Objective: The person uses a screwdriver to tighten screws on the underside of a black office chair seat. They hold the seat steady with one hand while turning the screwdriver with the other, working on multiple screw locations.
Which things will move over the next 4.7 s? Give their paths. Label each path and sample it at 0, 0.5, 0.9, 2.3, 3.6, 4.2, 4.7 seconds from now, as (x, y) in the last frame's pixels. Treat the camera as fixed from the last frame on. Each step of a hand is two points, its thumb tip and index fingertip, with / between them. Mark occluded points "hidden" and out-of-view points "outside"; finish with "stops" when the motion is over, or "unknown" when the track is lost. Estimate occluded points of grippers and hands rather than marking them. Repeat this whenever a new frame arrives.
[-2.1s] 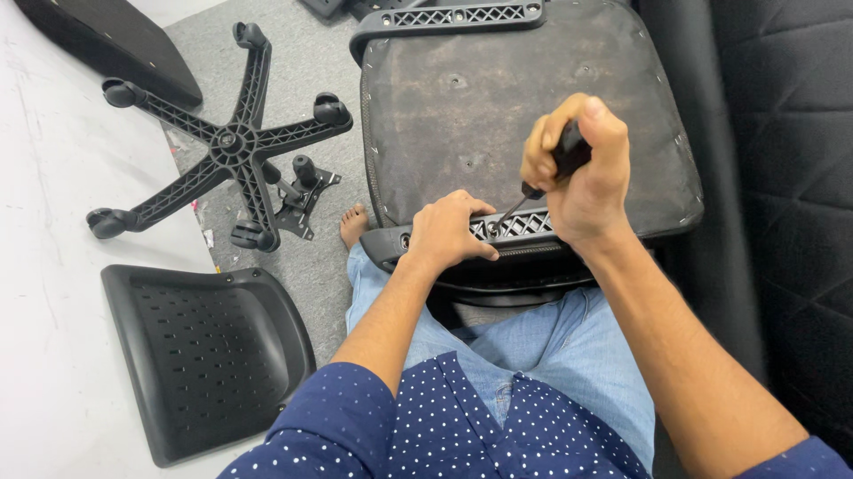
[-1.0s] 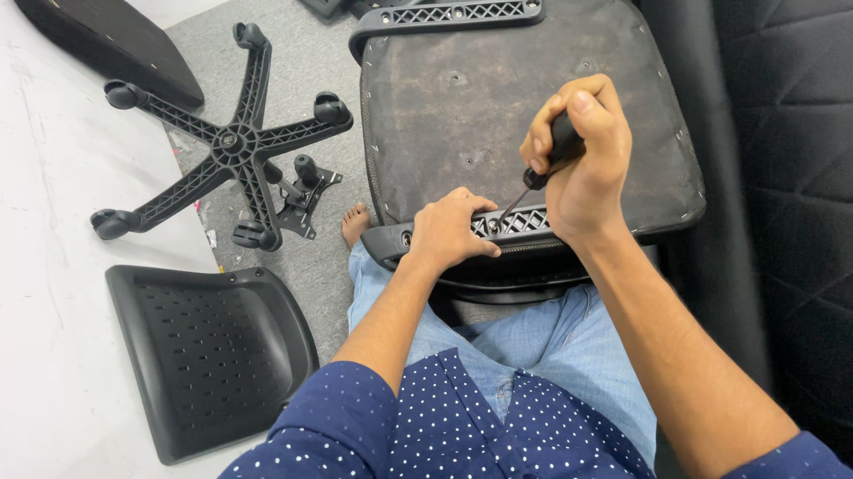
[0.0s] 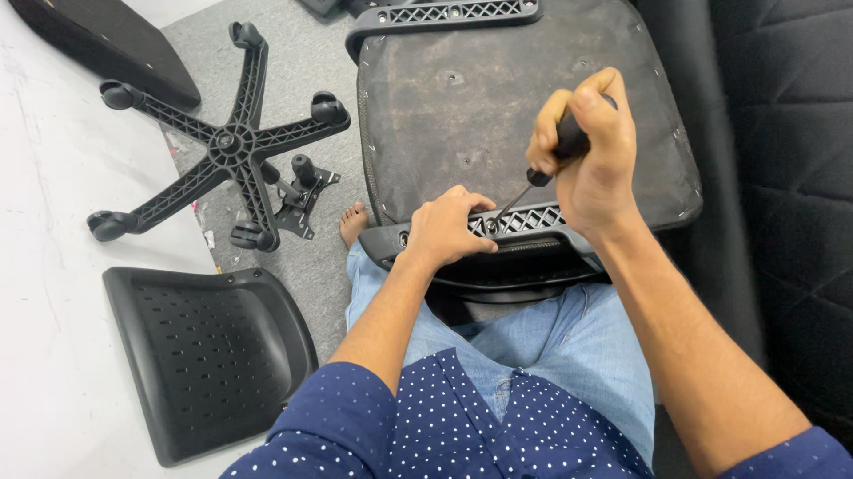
black-handled screwdriver: (546, 169) (538, 180) (539, 164) (544, 176) (527, 164) (543, 153) (541, 158)
right hand: (585, 92)/(581, 107) (584, 105)/(548, 144) (588, 85)/(562, 97) (583, 110)/(563, 125) (565, 87)/(544, 102) (608, 72)/(566, 88) (594, 78)/(563, 98)

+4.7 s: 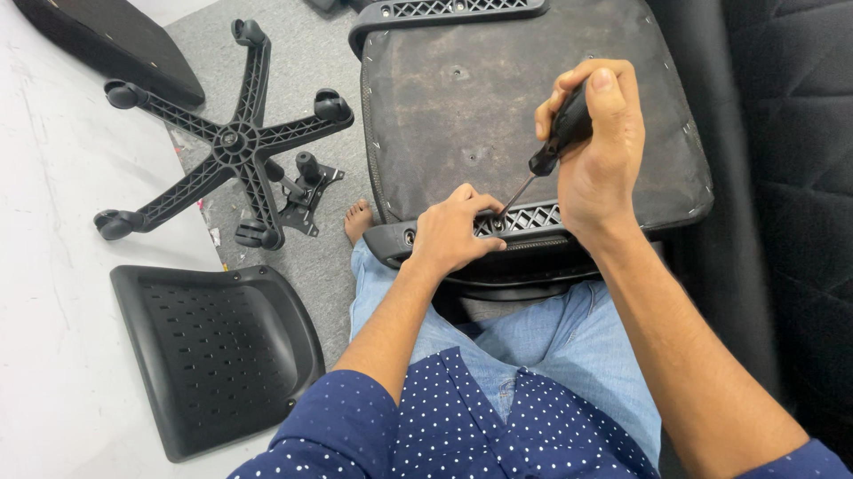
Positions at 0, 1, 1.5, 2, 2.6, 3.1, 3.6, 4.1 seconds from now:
right hand: (601, 75)/(569, 96) (599, 92)/(563, 110) (583, 91)/(570, 107) (614, 90)/(560, 133) (622, 92)/(569, 123) (589, 88)/(565, 115) (605, 77)/(574, 99) (595, 93)/(576, 108)

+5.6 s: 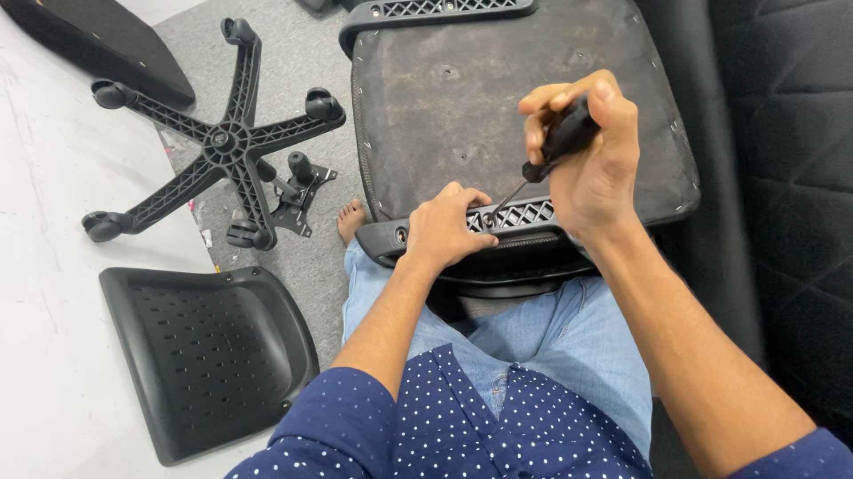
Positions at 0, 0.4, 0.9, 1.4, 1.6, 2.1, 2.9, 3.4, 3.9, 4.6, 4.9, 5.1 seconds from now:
black-handled screwdriver: (538, 165) (525, 175) (524, 160) (525, 157) (522, 163) (536, 161) (527, 162) (517, 160) stops
right hand: (602, 82)/(568, 103) (585, 83)/(533, 139) (595, 77)/(537, 103) (588, 69)/(547, 102) (592, 70)/(527, 112) (617, 68)/(549, 112) (579, 74)/(558, 96) (550, 72)/(538, 87) (573, 76)/(540, 94) (542, 72)/(534, 92) (562, 80)/(514, 97) (568, 76)/(523, 88)

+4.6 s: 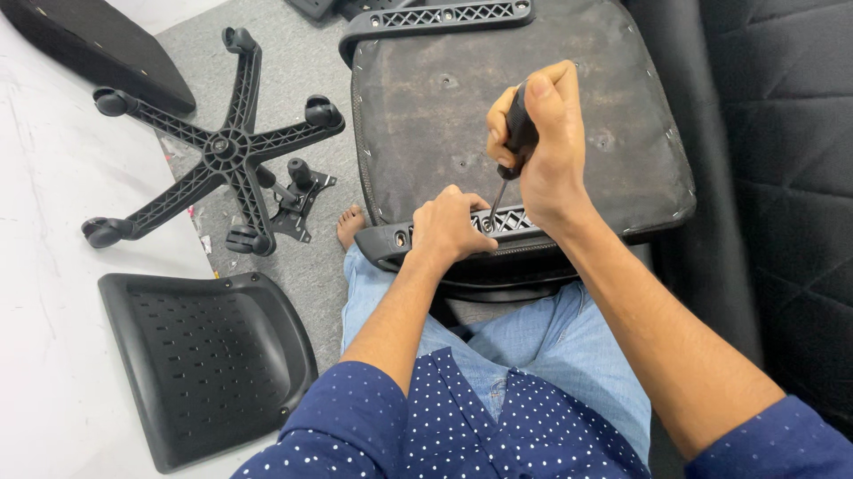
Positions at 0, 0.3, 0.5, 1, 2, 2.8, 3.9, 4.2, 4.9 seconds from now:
right hand: (539, 81)/(532, 100) (559, 89)/(512, 105) (565, 86)/(520, 97) (556, 93)/(528, 114) (548, 88)/(544, 102) (590, 72)/(528, 106) (565, 78)/(515, 98) (546, 82)/(541, 90) (555, 79)/(544, 90)

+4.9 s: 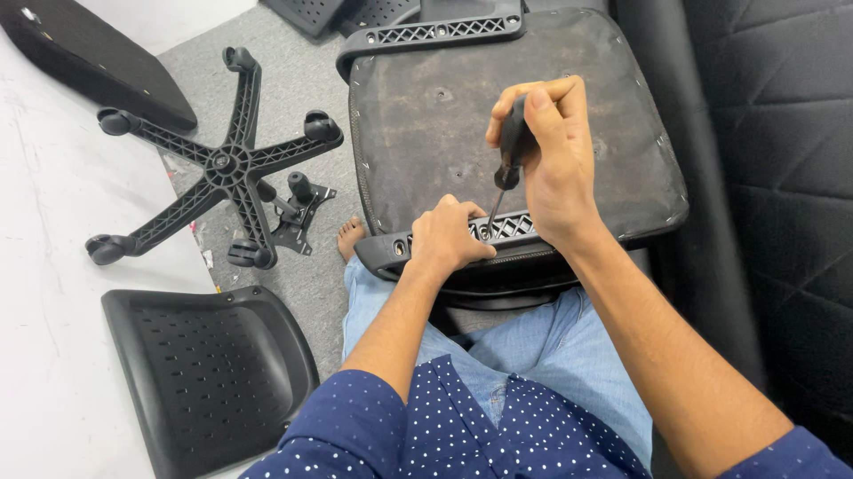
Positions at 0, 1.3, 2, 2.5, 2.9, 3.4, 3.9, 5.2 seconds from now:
black-handled screwdriver: (508, 172) (515, 173) (525, 170) (509, 174) (508, 174) (510, 175) (514, 174) (527, 170)
right hand: (540, 93)/(531, 104) (565, 78)/(516, 108) (583, 78)/(542, 101) (556, 84)/(516, 113) (547, 91)/(510, 113) (542, 95)/(531, 106) (541, 88)/(537, 104) (556, 102)/(544, 85)

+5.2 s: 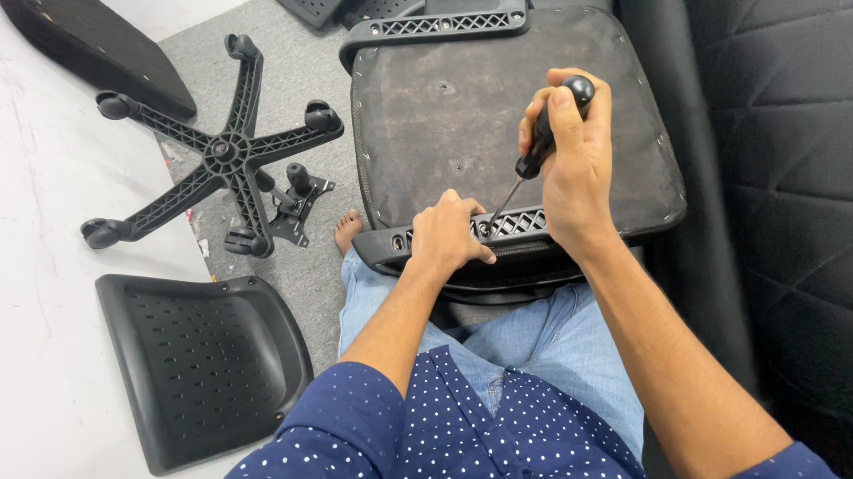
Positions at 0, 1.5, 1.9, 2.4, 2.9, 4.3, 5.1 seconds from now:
black-handled screwdriver: (530, 161) (512, 169) (513, 170) (512, 173) (516, 169) (506, 163) (506, 163)
right hand: (561, 93)/(550, 76) (559, 85)/(509, 118) (551, 86)/(542, 111) (534, 95)/(525, 113) (555, 87)/(526, 110) (538, 81)/(522, 99) (539, 62)/(498, 93)

